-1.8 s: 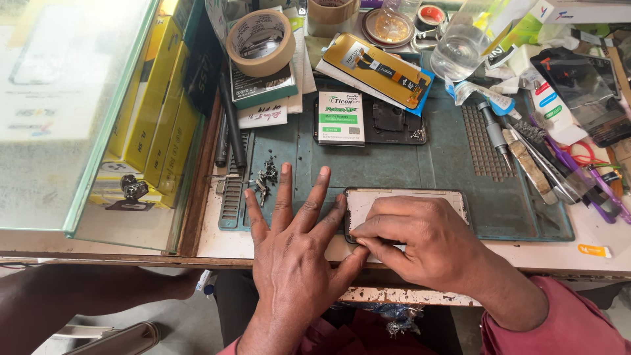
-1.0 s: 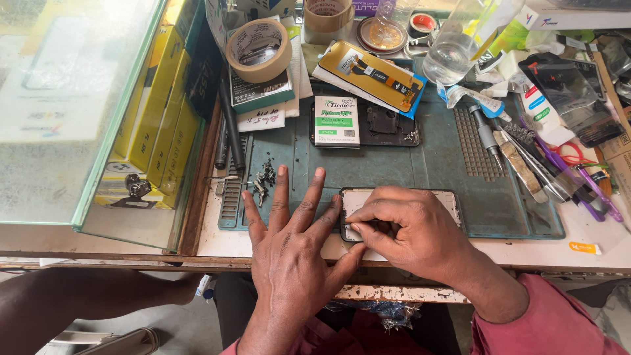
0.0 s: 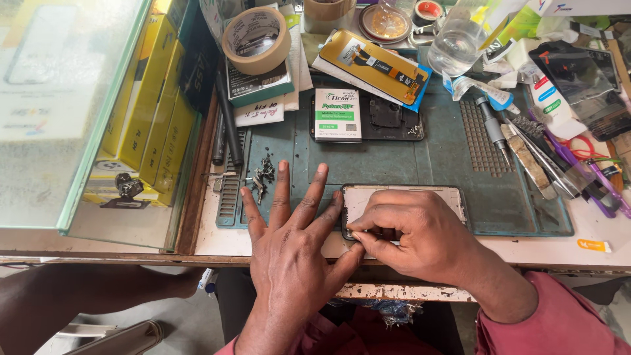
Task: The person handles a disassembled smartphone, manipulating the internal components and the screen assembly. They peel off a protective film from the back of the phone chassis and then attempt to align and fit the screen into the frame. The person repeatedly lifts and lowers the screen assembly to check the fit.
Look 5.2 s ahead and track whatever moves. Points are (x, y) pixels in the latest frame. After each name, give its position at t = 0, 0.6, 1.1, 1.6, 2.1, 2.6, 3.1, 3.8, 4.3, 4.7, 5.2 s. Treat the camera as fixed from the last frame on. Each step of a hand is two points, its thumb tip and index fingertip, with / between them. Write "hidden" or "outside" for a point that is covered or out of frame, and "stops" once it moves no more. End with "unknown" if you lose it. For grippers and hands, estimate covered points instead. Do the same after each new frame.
small metal scraper blade: (351, 233) hidden hidden hidden hidden (513, 199) (478, 184) (460, 186) (472, 226) (462, 230) (464, 191)
left hand: (357, 250)/(338, 199) (361, 246)/(338, 199) (364, 241)/(337, 196) (381, 247)/(395, 202) (413, 264)/(412, 223) (415, 268)/(410, 220) (427, 271)/(427, 216) (433, 265)/(426, 215) (412, 255)/(425, 213) (408, 257)/(425, 216) (432, 265)/(426, 214)
right hand: (361, 240)/(357, 228) (387, 229)/(360, 227) (444, 224)/(419, 227) (471, 219)/(447, 223) (497, 223)/(472, 227) (524, 209)/(516, 191) (487, 187)/(478, 172) (465, 188)/(462, 178) (490, 233)/(472, 217) (475, 237)/(467, 223) (480, 196)/(475, 183)

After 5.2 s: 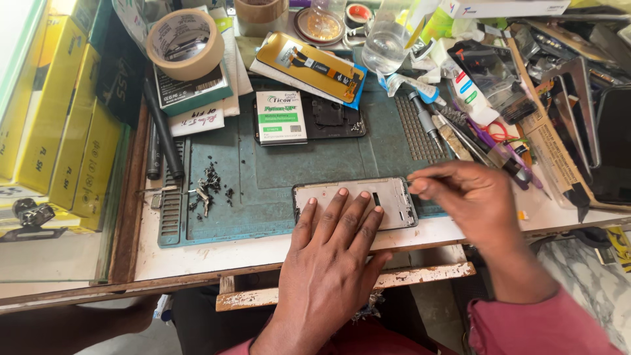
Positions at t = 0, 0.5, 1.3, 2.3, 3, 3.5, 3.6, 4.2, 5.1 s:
small metal scraper blade: (409, 182) (381, 181) (307, 187) (317, 185) (361, 183) (405, 181) (407, 179) (442, 173) (440, 173)
left hand: (387, 257)/(376, 208) (385, 261)/(378, 209) (371, 261)/(358, 216) (370, 265)/(359, 221) (373, 259)/(361, 214) (375, 260)/(363, 215) (374, 260)/(362, 215) (375, 260)/(362, 217) (297, 245)/(201, 182)
right hand: (423, 186)/(418, 174) (389, 185)/(394, 181) (312, 189)/(317, 182) (321, 187)/(338, 187) (361, 186)/(379, 190) (405, 182)/(421, 188) (407, 182)/(423, 189) (449, 174)/(451, 172) (454, 95)/(463, 70)

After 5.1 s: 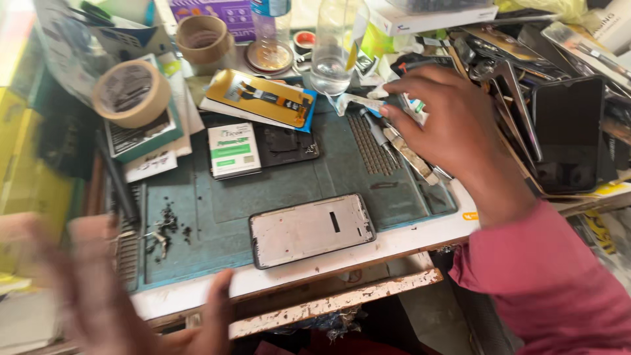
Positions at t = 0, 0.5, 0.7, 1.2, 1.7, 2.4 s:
blue and white glue tube: (363, 103) (396, 77) (401, 109) (400, 144) (328, 334) (318, 336)
left hand: (233, 276)/(118, 232) (249, 284)/(222, 244) (269, 298)/(251, 262) (308, 336)/(297, 313) outside/(303, 311) (288, 349)/(291, 311)
right hand: (381, 112)/(387, 88) (417, 77)/(415, 64) (416, 116)/(403, 90) (409, 157)/(404, 123) outside/(338, 325) outside/(333, 313)

